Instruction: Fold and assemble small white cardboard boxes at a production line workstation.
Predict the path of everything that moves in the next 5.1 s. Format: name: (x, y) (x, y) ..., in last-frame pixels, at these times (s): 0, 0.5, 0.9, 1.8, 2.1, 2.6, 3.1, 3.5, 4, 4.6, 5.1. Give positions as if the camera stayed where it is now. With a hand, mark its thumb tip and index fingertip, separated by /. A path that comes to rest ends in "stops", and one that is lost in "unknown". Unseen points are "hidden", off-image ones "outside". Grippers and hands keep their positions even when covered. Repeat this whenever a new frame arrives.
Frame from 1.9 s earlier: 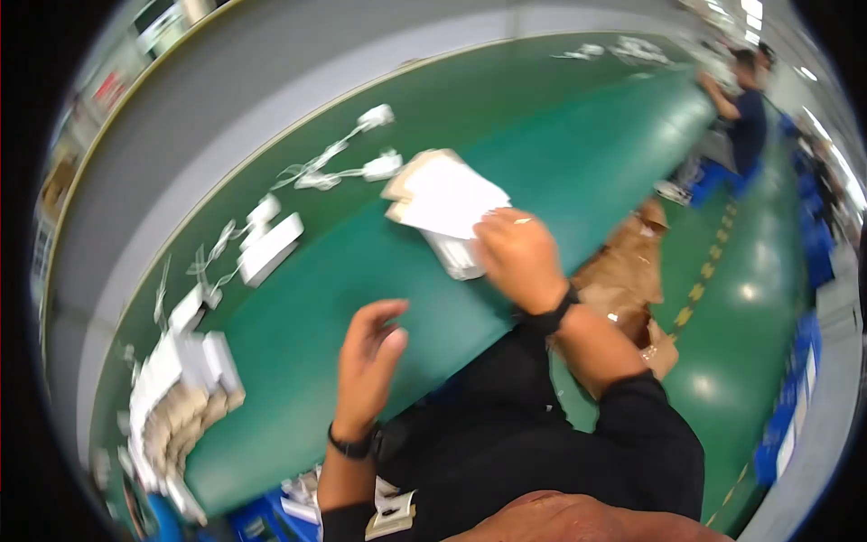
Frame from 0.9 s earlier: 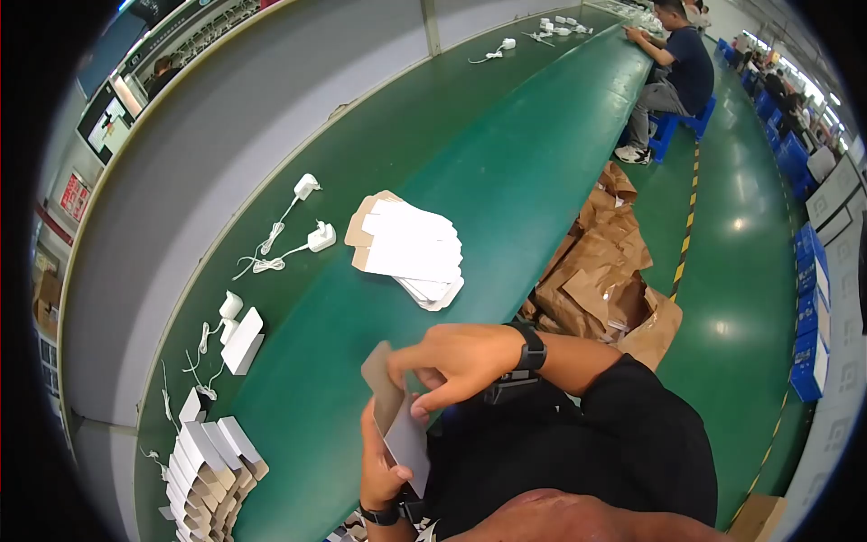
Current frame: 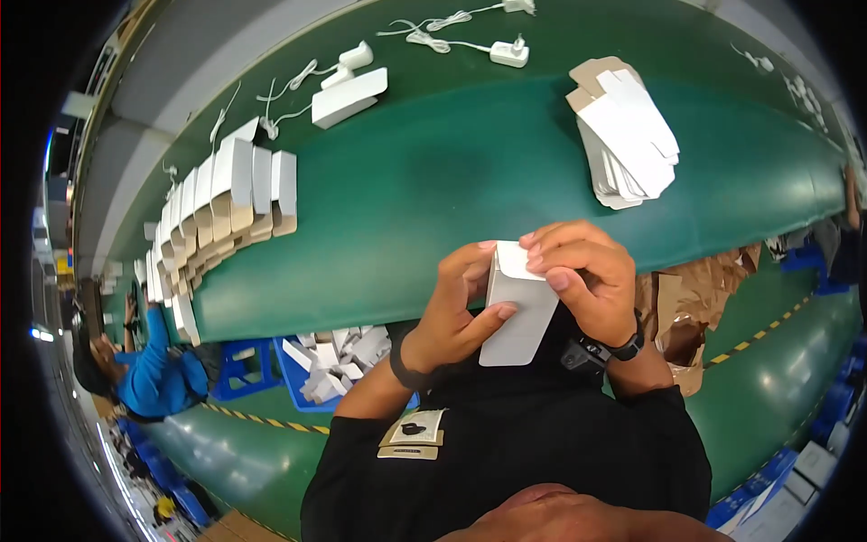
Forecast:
small white cardboard box: (519, 305) (527, 313) (521, 302) (414, 70) (433, 65) stops
small white cardboard box: hidden hidden (628, 127) (645, 121) (676, 101) (575, 266) (578, 274) (604, 302) (631, 273) (642, 257) (649, 254)
left hand: (506, 308)/(482, 236) (524, 326)/(512, 253) (513, 314)/(504, 258) (381, 84)/(380, 75) (472, 116)/(471, 88) (525, 327)/(541, 237) (570, 290)/(560, 208) (585, 277)/(588, 226) (589, 266)/(583, 227) (594, 274)/(576, 230) (609, 289)/(604, 238)
right hand: (544, 279)/(535, 263) (554, 279)/(545, 264) (538, 303)/(523, 277) (630, 168)/(640, 156) (688, 154)/(689, 144) (587, 250)/(589, 210) (609, 289)/(603, 250) (608, 265)/(606, 240) (618, 246)/(623, 235) (628, 269)/(631, 249) (632, 266)/(627, 242)

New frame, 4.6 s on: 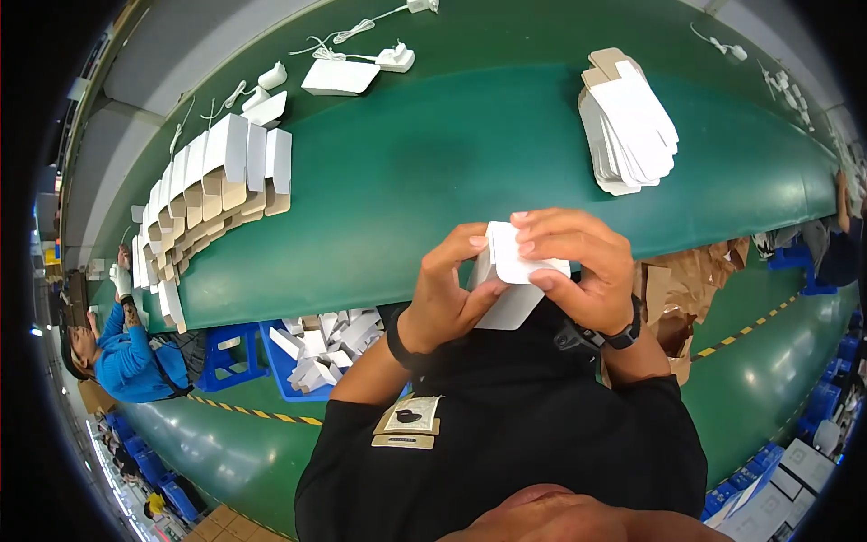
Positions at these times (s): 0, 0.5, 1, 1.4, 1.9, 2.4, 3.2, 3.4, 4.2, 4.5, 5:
small white cardboard box: (516, 275) (526, 273) (522, 273) (532, 245) (400, 46) (339, 49) stops
small white cardboard box: hidden hidden hidden (634, 114) (634, 114) (597, 121) (511, 279) (508, 303) (527, 288) (533, 289) (425, 127)
left hand: (503, 283)/(477, 236) (523, 299)/(505, 245) (515, 294)/(502, 242) (507, 255)/(485, 199) (395, 48)/(392, 48) (578, 205)/(559, 140) (528, 283)/(510, 193) (531, 285)/(530, 213) (522, 313)/(502, 240) (518, 299)/(508, 241) (406, 84)/(389, 75)
right hand: (530, 281)/(534, 259) (543, 276)/(534, 250) (541, 280)/(524, 254) (541, 258)/(530, 223) (631, 176)/(648, 144) (655, 211)/(652, 176) (587, 241)/(576, 208) (581, 261)/(566, 223) (555, 262)/(541, 240) (552, 276)/(539, 256) (628, 167)/(644, 130)

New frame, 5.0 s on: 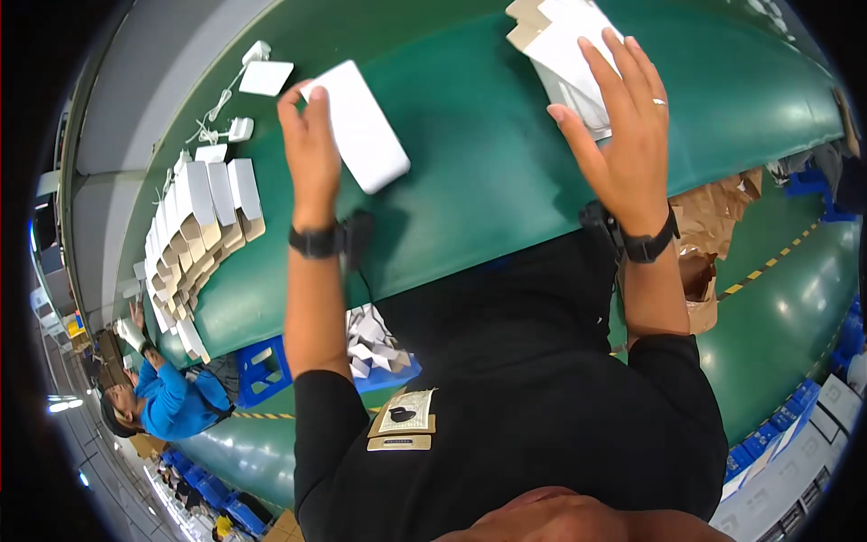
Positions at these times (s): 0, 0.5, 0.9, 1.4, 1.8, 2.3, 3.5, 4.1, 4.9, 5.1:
small white cardboard box: (356, 126) (338, 36) (207, 149) stops
small white cardboard box: (569, 47) (572, 44) (594, 44) (502, 228) (450, 253) (458, 257) (458, 309) (385, 50) (281, 61) (281, 61)
small white cardboard box: hidden hidden hidden hidden hidden hidden (577, 73) (577, 73) (408, 123) (495, 211)
left hand: (327, 92)/(315, 86) (321, 56)/(297, 61) (468, 152)/(458, 115) (514, 307)/(530, 165) (496, 285)/(437, 169) (458, 261)/(436, 206) (495, 235)/(482, 190) (394, 38)/(363, 27) (473, 197)/(404, 93) (498, 271)/(456, 143)
right hand: (562, 110)/(569, 65) (579, 86)/(596, 50) (627, 49)/(624, 30) (564, 168)/(552, 139) (532, 254)/(511, 200) (495, 240)/(471, 199) (523, 217)/(502, 192) (612, 74)/(619, 33) (513, 195)/(503, 137) (550, 150)/(543, 96)

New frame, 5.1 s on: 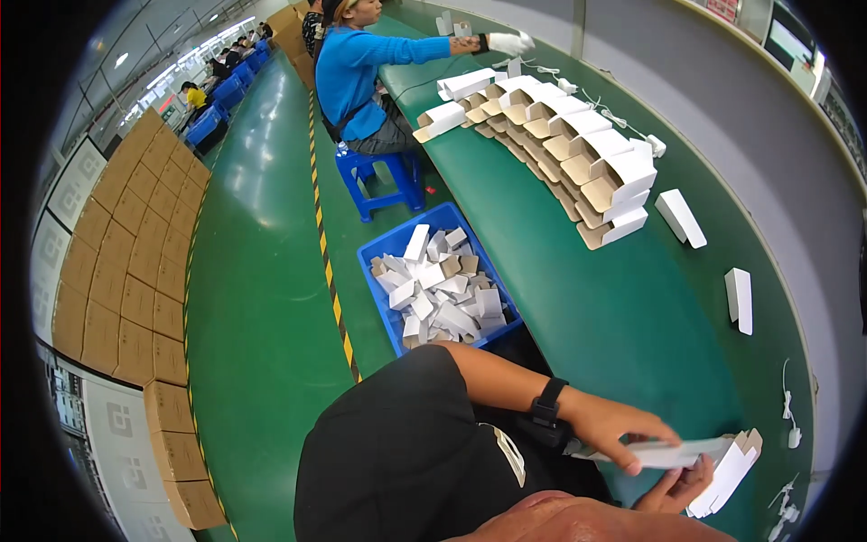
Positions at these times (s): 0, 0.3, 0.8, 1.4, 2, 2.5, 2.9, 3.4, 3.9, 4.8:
small white cardboard box: (657, 454) (635, 454) (627, 460) (618, 460) (604, 478) (599, 448) (621, 448) (724, 303) (739, 303) (739, 303)
small white cardboard box: hidden hidden hidden hidden hidden hidden (736, 472) (736, 472) (732, 430) (623, 459)
left hand: (636, 470)/(690, 421) (640, 463)/(682, 425) (642, 459)/(671, 438) (643, 449)/(666, 428) (623, 485)/(659, 467) (627, 446)/(646, 430) (658, 442)/(676, 422) (733, 293)/(731, 287) (711, 439)/(719, 414) (641, 462)/(677, 421)
right hand: (683, 469)/(706, 453) (661, 479)/(685, 452) (668, 476)/(676, 452) (670, 478)/(666, 461) (657, 490)/(664, 475) (640, 465)/(652, 447) (652, 470)/(679, 449) (698, 484)/(714, 484) (698, 485)/(705, 482) (658, 473)/(669, 453)

